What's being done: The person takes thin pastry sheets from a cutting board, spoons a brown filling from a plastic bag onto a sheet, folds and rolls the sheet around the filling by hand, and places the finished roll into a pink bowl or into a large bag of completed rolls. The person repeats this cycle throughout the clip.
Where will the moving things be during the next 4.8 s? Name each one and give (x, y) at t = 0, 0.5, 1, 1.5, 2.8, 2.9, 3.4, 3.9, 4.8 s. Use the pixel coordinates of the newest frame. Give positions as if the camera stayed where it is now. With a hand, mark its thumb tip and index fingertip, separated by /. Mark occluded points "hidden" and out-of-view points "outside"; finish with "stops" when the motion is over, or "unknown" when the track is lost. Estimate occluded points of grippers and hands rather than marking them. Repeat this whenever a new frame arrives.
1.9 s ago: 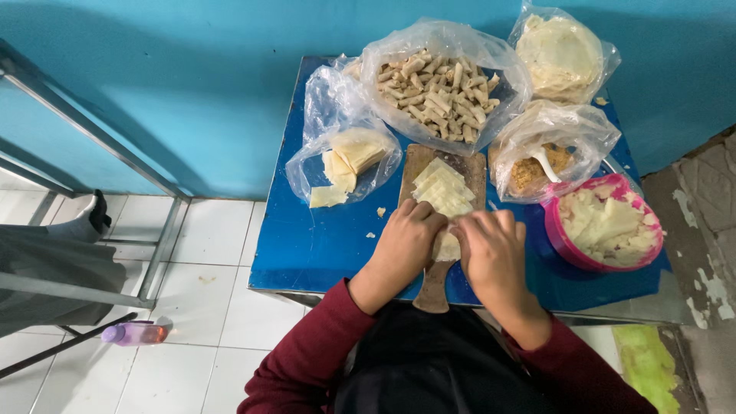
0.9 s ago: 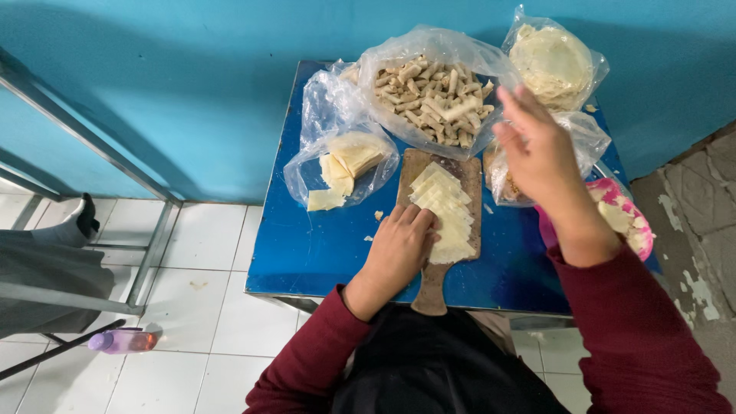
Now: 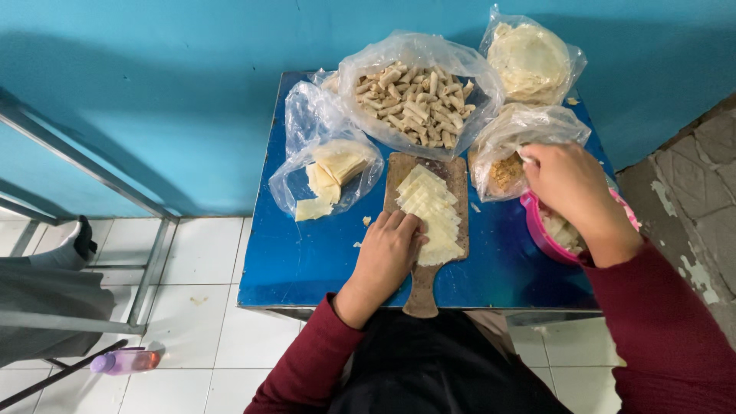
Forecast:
small white plastic spoon: (526, 155) (532, 151) (536, 153) (507, 200) (509, 178) stops
left hand: (425, 239)/(418, 230) (422, 236)/(418, 229) (451, 319)/(428, 229) (419, 250)/(405, 246) (424, 252)/(417, 248) (430, 251)/(424, 246) (431, 248)/(436, 230) (425, 267)/(434, 249) (427, 246)/(427, 241)
right hand: (527, 163)/(522, 155) (548, 140)/(541, 140) (564, 141)/(556, 143) (549, 189)/(535, 191) (461, 248)/(468, 239) (459, 248)/(466, 242) (458, 239)/(457, 229) (450, 260)/(448, 250) (443, 243)/(445, 237)

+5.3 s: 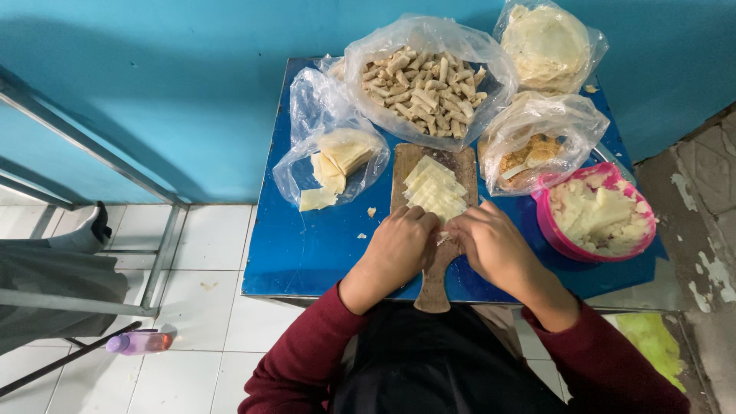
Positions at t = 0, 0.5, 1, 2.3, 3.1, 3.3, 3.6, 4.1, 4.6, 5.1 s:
small white plastic spoon: (519, 168) (519, 168) (519, 168) (519, 168) (519, 168) (519, 168) (519, 168) (534, 158) (547, 149) (558, 142)
thin pastry sheet wrapper: (442, 237) (441, 238) (442, 234) (440, 213) hidden hidden hidden hidden hidden hidden
left hand: (433, 237)/(433, 230) (437, 232)/(433, 228) (430, 235)/(433, 227) (433, 233)/(434, 203) (438, 229)/(430, 211) (432, 228)/(428, 216) (432, 227)/(427, 217) stops
right hand: (456, 233)/(449, 227) (449, 238)/(450, 228) (451, 230)/(451, 224) (454, 233)/(443, 213) (482, 120)/(492, 88) (518, 135)/(526, 134) (539, 180)/(547, 168) (507, 164)/(512, 157) (563, 134)/(559, 138) (588, 124)/(578, 129)

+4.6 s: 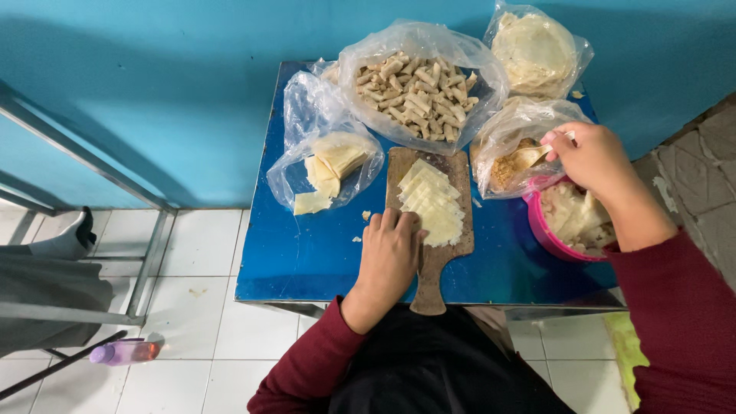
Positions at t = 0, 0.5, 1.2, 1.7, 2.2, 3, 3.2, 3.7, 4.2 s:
small white plastic spoon: (537, 153) (548, 146) (549, 152) (467, 213) (460, 219) (543, 148) (532, 160) stops
left hand: (423, 232)/(417, 222) (422, 234)/(416, 221) (417, 232)/(414, 221) (417, 234)/(407, 235) (421, 229)/(413, 227) (428, 229)/(427, 215) (431, 229)/(432, 217) stops
right hand: (552, 138)/(547, 143) (576, 129)/(566, 134) (584, 136)/(573, 144) (489, 199)/(480, 202) (480, 213)/(476, 209) (554, 152)/(559, 144) (505, 194)/(509, 180) (453, 233)/(455, 225) (452, 228)/(454, 209)

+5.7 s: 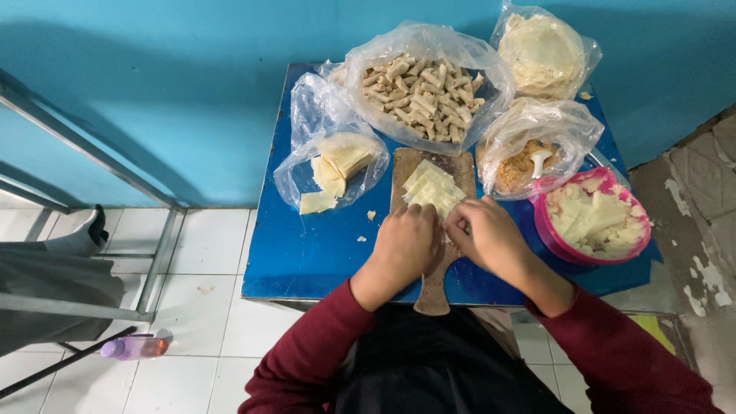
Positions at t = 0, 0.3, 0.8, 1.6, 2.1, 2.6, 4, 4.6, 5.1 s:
small white plastic spoon: (538, 162) (538, 162) (538, 162) (538, 162) (538, 162) (538, 162) hidden (548, 146) (552, 145)
thin pastry sheet wrapper: (443, 233) (444, 234) (443, 232) (440, 226) (438, 216) (432, 202) hidden hidden hidden
left hand: (439, 228)/(429, 223) (431, 223)/(430, 220) (431, 220)/(427, 220) (426, 215)/(427, 213) (427, 216)/(428, 211) (427, 216)/(427, 197) (425, 216)/(420, 208) stops
right hand: (447, 228)/(454, 226) (447, 224)/(447, 218) (444, 221)/(445, 220) (444, 213)/(445, 210) (447, 211)/(442, 207) (451, 207)/(437, 195) (546, 149)/(545, 155) (570, 134)/(562, 136) (589, 136)/(582, 138)

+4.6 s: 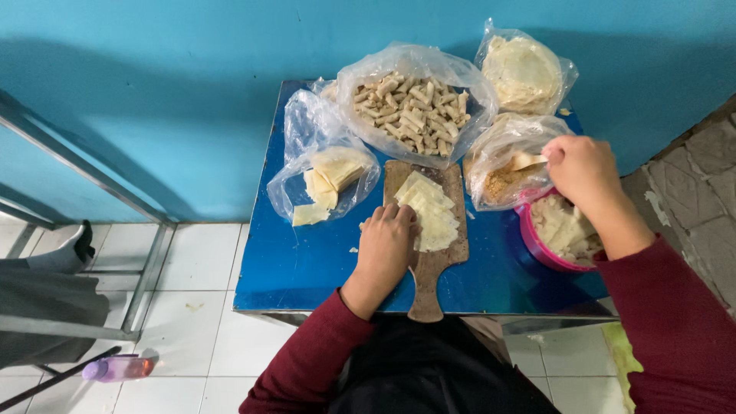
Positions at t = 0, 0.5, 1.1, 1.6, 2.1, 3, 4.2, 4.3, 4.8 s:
small white plastic spoon: (532, 160) (536, 159) (476, 212) (458, 222) (491, 203) (533, 177) stops
left hand: (416, 228)/(410, 221) (413, 228)/(409, 225) (416, 241)/(403, 235) (409, 236)/(402, 237) (416, 236)/(410, 227) (428, 236)/(432, 211) (423, 241)/(424, 232) (423, 246)/(425, 236) (427, 239)/(423, 232)
right hand: (553, 149)/(545, 151) (570, 150)/(564, 152) (512, 204)/(502, 200) (491, 216)/(483, 211) (533, 200)/(522, 195) (454, 235)/(458, 228) (449, 228)/(447, 219) (446, 243)/(442, 230) (439, 250)/(448, 241)

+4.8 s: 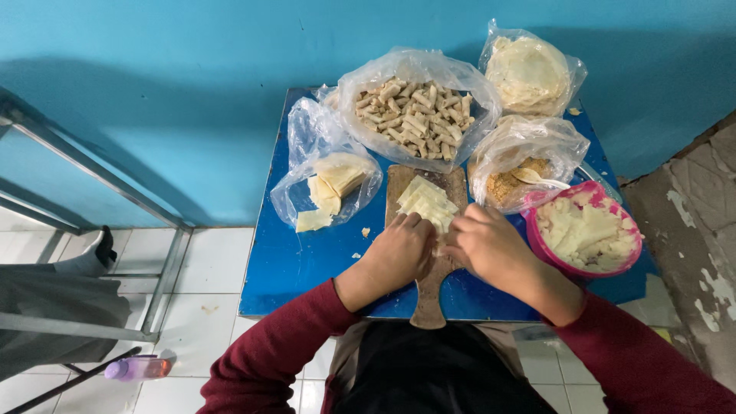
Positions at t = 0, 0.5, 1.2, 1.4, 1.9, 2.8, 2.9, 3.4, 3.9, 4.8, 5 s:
thin pastry sheet wrapper: (439, 241) (437, 234) (437, 236) (434, 235) (435, 231) (424, 213) (424, 207) (442, 210) (460, 95) stops
left hand: (434, 244)/(430, 237) (432, 234)/(424, 229) (428, 234)/(425, 231) (422, 225)/(423, 224) (423, 229)/(420, 223) (420, 224)/(417, 210) (420, 228)/(411, 207) (423, 228)/(412, 211) (422, 223)/(409, 219) (420, 233)/(407, 227) (422, 230)/(409, 225)
right hand: (445, 254)/(455, 245) (441, 231)/(447, 229) (440, 229)/(438, 225) (441, 230)/(442, 227) (440, 222)/(439, 220) (445, 223)/(430, 211) (449, 221)/(430, 205) (446, 217)/(436, 212) (511, 168)/(521, 166) (546, 175)/(548, 174) (544, 164)/(539, 166)

